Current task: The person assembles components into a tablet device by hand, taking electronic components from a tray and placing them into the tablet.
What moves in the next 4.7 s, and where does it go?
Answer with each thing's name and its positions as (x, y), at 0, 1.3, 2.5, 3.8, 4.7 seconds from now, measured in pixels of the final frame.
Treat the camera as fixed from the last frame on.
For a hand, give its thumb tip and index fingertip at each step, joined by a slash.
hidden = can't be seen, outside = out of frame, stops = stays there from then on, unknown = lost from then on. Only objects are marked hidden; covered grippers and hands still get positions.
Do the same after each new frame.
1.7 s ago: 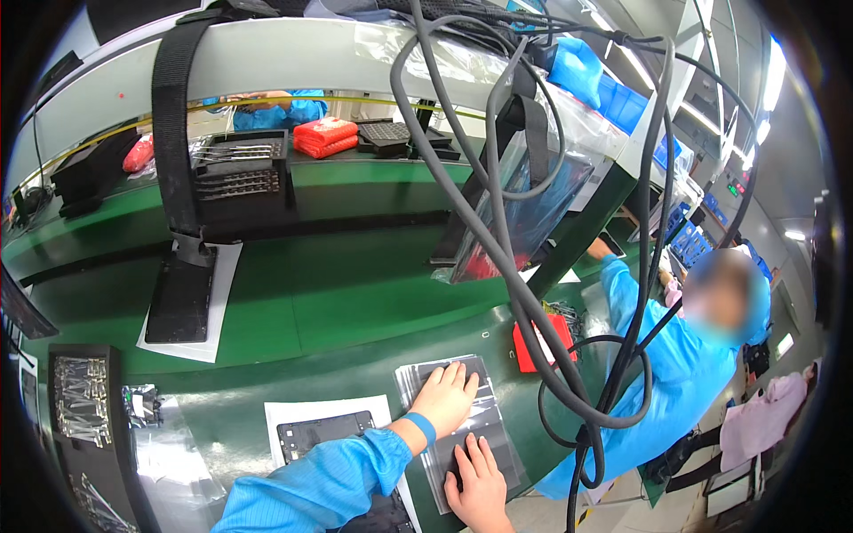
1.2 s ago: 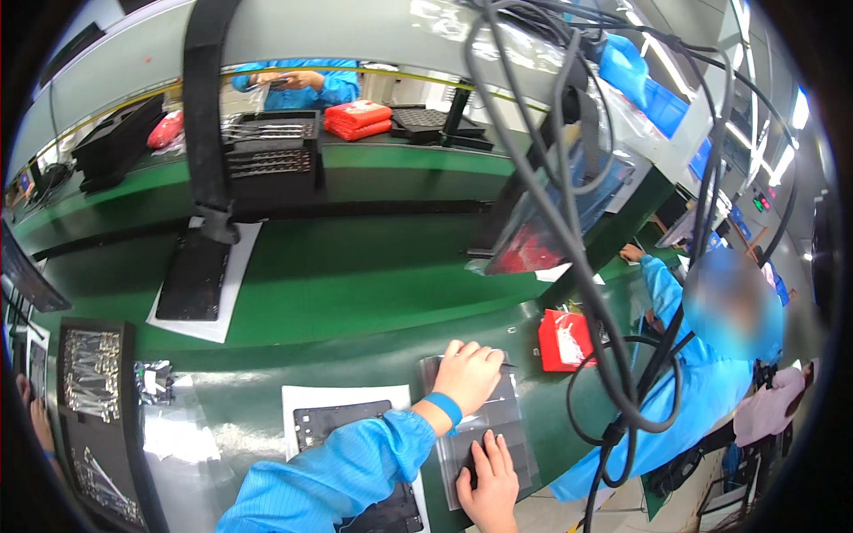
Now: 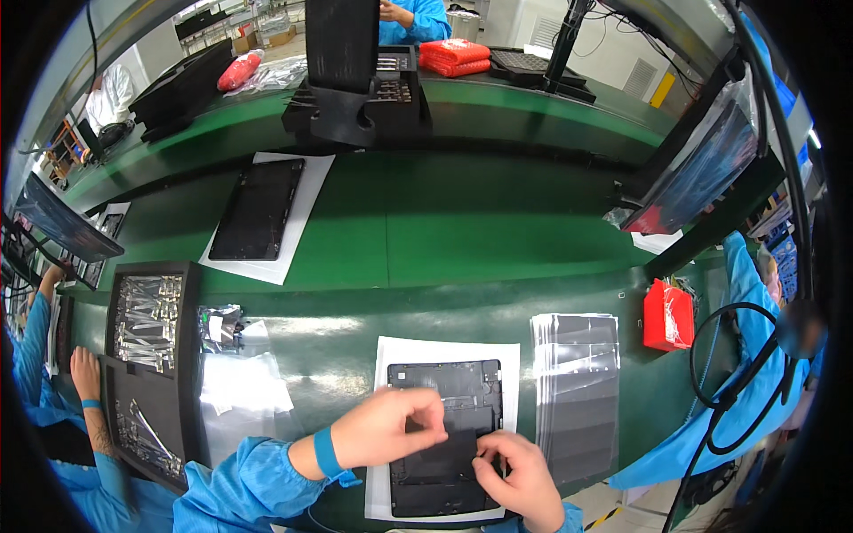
black adhesive patch: (460, 421) (464, 397) (462, 393) hidden hidden
small black and white pressing tool: hidden hidden hidden (510, 385) (445, 402)
left hand: (442, 437)/(436, 429) (459, 389)/(457, 385) (454, 405)/(469, 389) (467, 390)/(485, 345) (439, 341)/(445, 334)
right hand: (478, 461)/(482, 448) (491, 450)/(477, 418) (488, 442)/(477, 407) (504, 382)/(510, 378) (444, 412)/(447, 401)

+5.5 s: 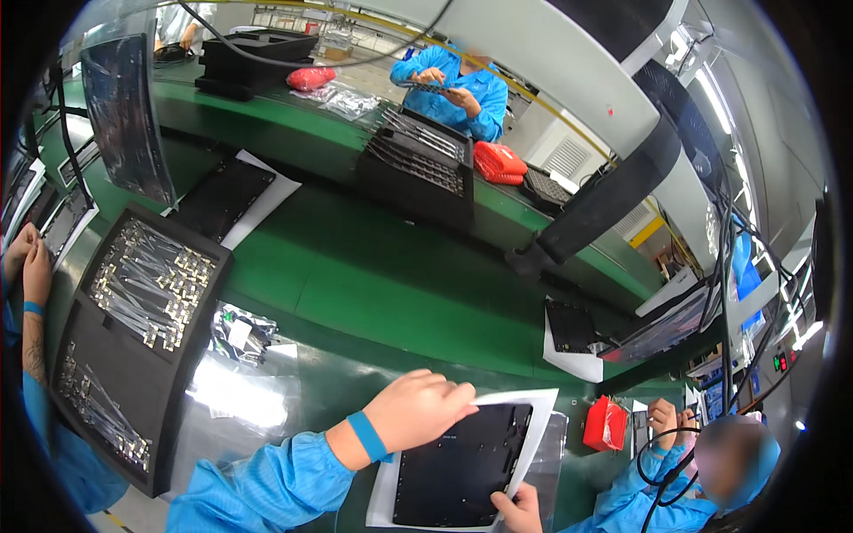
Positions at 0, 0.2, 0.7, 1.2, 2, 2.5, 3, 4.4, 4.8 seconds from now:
black tablet shell on white sheet: (460, 466) (474, 400) (429, 285) stops
black tablet shell on white sheet: (570, 328) (570, 328) (570, 328) (570, 328) (560, 332) (557, 331) (543, 341) (480, 503) (456, 487)
left hand: (472, 411)/(457, 401) (435, 361)/(441, 345) (411, 382)/(411, 380) (409, 380)/(409, 378) (422, 381)/(423, 376) (409, 382)/(410, 381) (419, 377)/(419, 368) (418, 419)/(424, 422) (418, 406)/(415, 403)
right hand: (485, 497)/(488, 484) (511, 422)/(505, 416) (494, 317)/(504, 316) (550, 363)/(553, 351) (553, 361)/(557, 357) (553, 366)/(554, 359) (541, 374)/(546, 362) (476, 491)/(465, 488) (488, 493)/(491, 487)

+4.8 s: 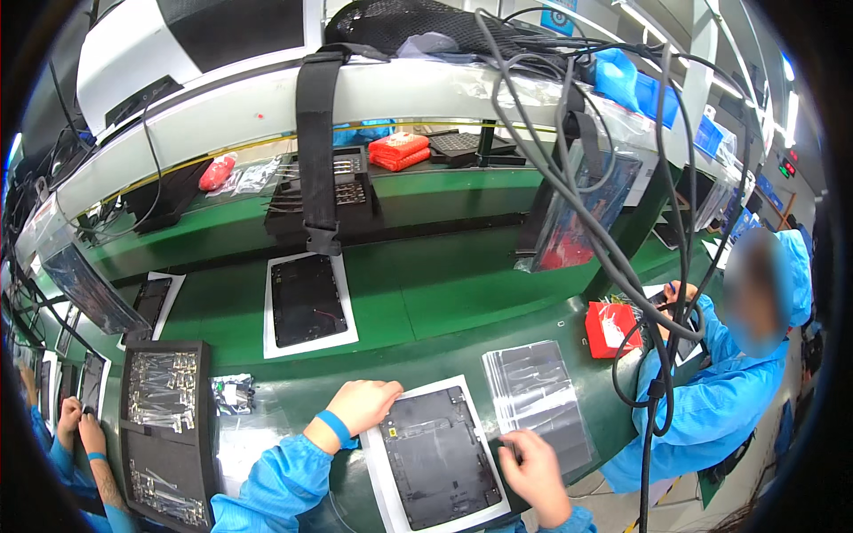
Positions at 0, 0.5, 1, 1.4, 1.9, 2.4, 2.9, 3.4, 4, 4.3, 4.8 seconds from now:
clear plastic film sheet: (537, 404) (537, 404) (485, 372) (276, 470) (281, 480) (268, 480) (266, 483) (255, 478) (249, 470) stops
left hand: (397, 395)/(396, 393) (440, 448)/(441, 436) (452, 451)/(461, 434) (264, 484)/(249, 459) (270, 524)/(242, 503) (273, 529)/(249, 511) outside outside/(253, 530) outside outside (549, 484)/(552, 438)
right hand: (503, 451)/(504, 444) (565, 438)/(568, 421) (475, 468)/(474, 434) (472, 470)/(463, 458) (397, 532)/(365, 515) outside (346, 529)/(316, 518) (332, 519)/(302, 512) (441, 488)/(418, 478) (578, 428)/(567, 421) (573, 412)/(564, 395)

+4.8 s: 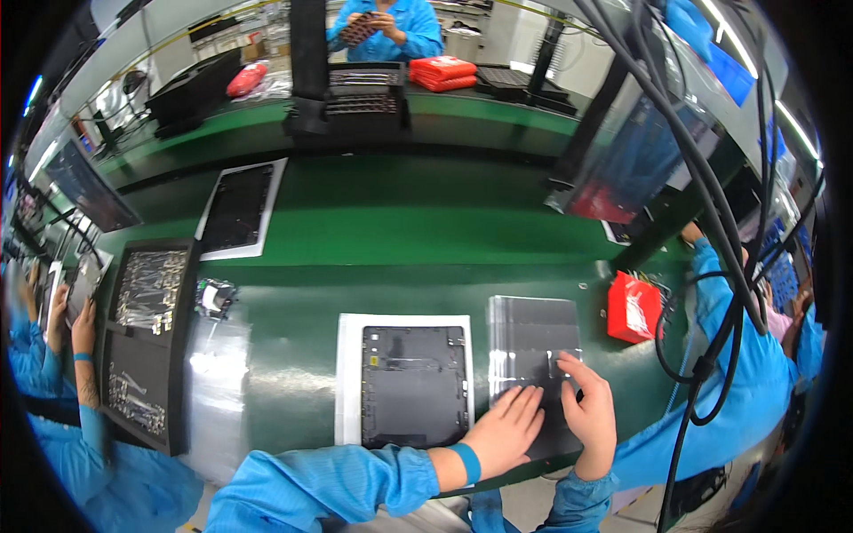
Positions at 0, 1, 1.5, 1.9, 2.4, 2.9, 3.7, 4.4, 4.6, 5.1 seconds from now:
black adhesive patch: hidden hidden hidden (418, 428) (410, 371) (428, 362) stops
left hand: (524, 460)/(539, 409) (548, 435)/(547, 427) unknown
right hand: (568, 385)/(564, 364) (565, 370)/(559, 344) (560, 362)/(555, 337) (435, 439)/(429, 429) (434, 417)/(437, 402) (450, 417)/(444, 387) unknown

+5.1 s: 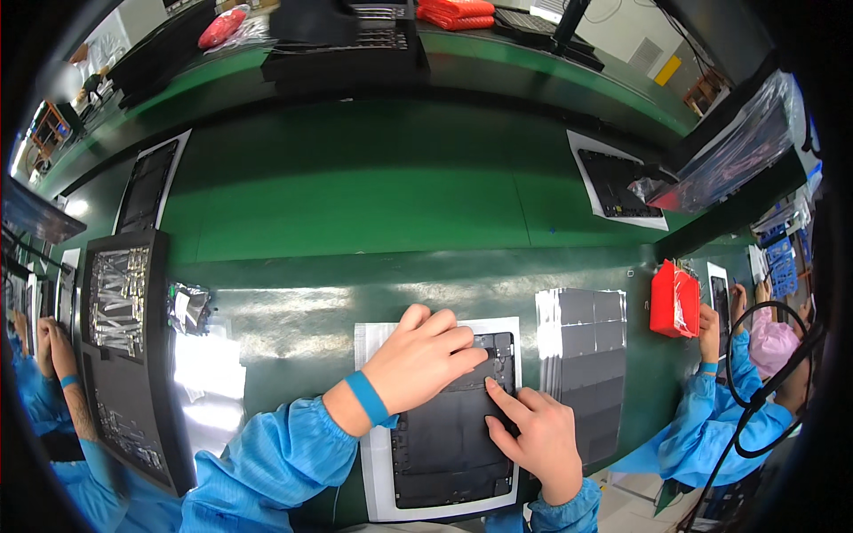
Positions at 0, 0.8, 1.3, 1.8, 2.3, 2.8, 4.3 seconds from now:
black tablet shell on white sheet: (453, 424) (453, 424) (453, 424) (453, 424) (453, 424) (442, 337) (230, 165)
black tablet shell on white sheet: (618, 184) (618, 184) (618, 184) (618, 184) (618, 184) (618, 184) (541, 186)
small black and white pressing tool: hidden (539, 426) (495, 391) (449, 351) (545, 418) hidden hidden
left hand: (463, 370)/(478, 356) (463, 377)/(482, 318) (445, 332)/(472, 296) (428, 302)/(437, 273) (455, 342)/(443, 326) (397, 284)/(380, 278) (376, 283)/(371, 282)
right hand: (492, 422)/(490, 386) (536, 420)/(534, 417) (442, 367)/(454, 374) (443, 362)/(457, 372) (545, 409)/(541, 389) (540, 340)/(531, 332) (579, 204)/(579, 205)

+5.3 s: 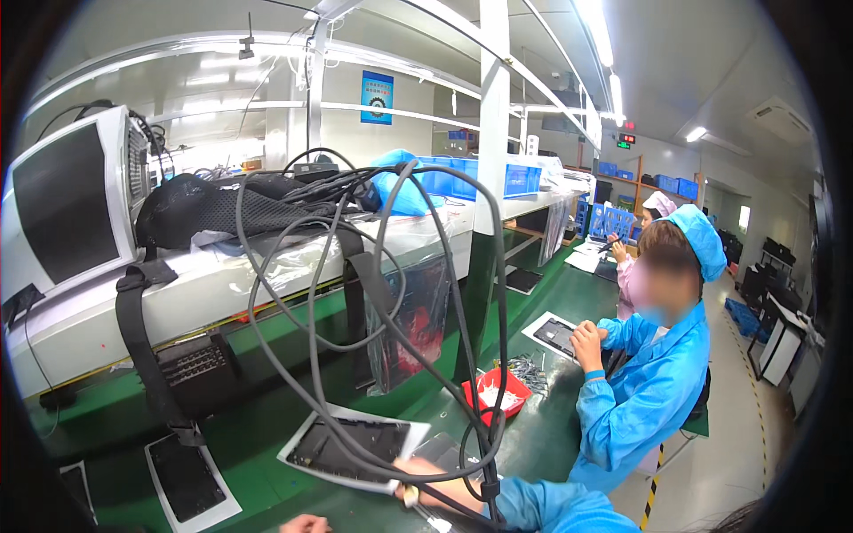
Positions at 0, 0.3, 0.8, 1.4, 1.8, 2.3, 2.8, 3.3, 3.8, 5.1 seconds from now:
black tablet shell on white sheet: (349, 448) (359, 501) outside stops
black adhesive patch: hidden hidden hidden hidden hidden hidden hidden outside (331, 525) outside
left hand: (318, 522)/(318, 520) (335, 522)/(334, 508) outside outside (528, 524)/(506, 494) (531, 522)/(530, 509) outside outside (327, 530)/(307, 521) outside/(331, 529)
right hand: (388, 461)/(387, 472) outside outside (545, 502)/(534, 491) (524, 498)/(515, 488) (487, 497)/(467, 490) outside/(470, 528) outside outside outside

